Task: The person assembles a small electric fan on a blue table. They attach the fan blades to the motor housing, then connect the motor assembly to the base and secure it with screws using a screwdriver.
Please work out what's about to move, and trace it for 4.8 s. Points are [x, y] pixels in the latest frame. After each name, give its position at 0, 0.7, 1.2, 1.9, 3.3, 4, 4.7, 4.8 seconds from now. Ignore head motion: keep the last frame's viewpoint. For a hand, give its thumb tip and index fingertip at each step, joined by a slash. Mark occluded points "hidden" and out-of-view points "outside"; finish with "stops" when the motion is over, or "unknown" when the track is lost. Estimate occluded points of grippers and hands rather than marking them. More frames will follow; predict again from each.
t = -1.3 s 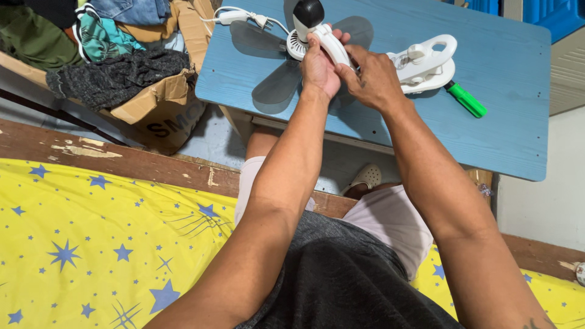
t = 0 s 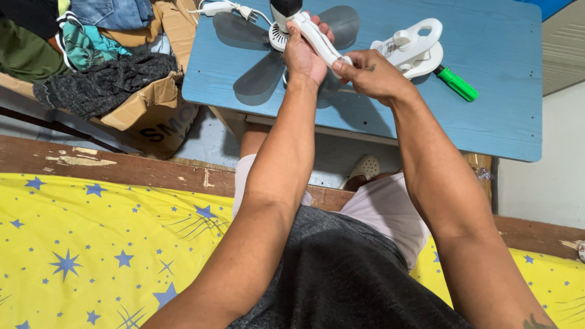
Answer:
small fan with gray blades and white arm: [289, 31] [289, 31] [289, 28] [280, 25] [253, 11] [263, 14] stops
green-handled screwdriver: [456, 83] [456, 83] [456, 83] [456, 83] [420, 65] [395, 59] stops
left hand: [288, 26]/[307, 13] [288, 23]/[310, 12] [288, 21]/[309, 6] [283, 15]/[305, 4] [268, 3]/outside [278, 2]/outside [277, 8]/outside [277, 8]/outside
right hand: [334, 66]/[338, 76] [340, 65]/[341, 63] [344, 64]/[349, 52] [441, 53]/[440, 48] [411, 85]/[416, 74] [405, 87]/[417, 77] [416, 53]/[415, 45] [414, 50]/[414, 41]

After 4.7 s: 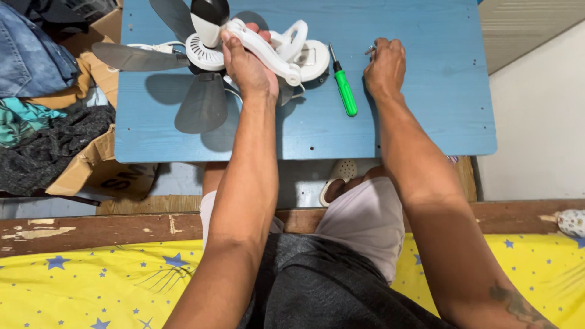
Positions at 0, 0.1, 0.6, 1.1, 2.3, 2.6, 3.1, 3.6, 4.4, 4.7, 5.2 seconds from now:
small fan with gray blades and white arm: [210, 48] [209, 48] [211, 52] [212, 52] [215, 50] [217, 48] [220, 50] [224, 53] [234, 57] [243, 64] [252, 66]
small metal screw: [370, 50] [369, 51] hidden hidden hidden hidden hidden hidden [331, 95] [305, 70] [261, 66]
left hand: [224, 38]/[237, 24] [224, 39]/[235, 23] [225, 41]/[238, 27] [230, 43]/[239, 28] [234, 39]/[247, 28] [238, 37]/[250, 28] [239, 36]/[253, 27] [246, 41]/[258, 33] [251, 44]/[260, 31] [263, 51]/[268, 37] [263, 52]/[273, 39]
right hand: [377, 54]/[375, 46] [375, 51]/[373, 42] [371, 64]/[366, 56] [361, 72]/[362, 64] [360, 71]/[361, 66] [356, 73]/[358, 67] [353, 71]/[357, 68] [319, 93]/[321, 91] [337, 92]/[337, 83] [320, 63]/[323, 56] [277, 60]/[281, 55]

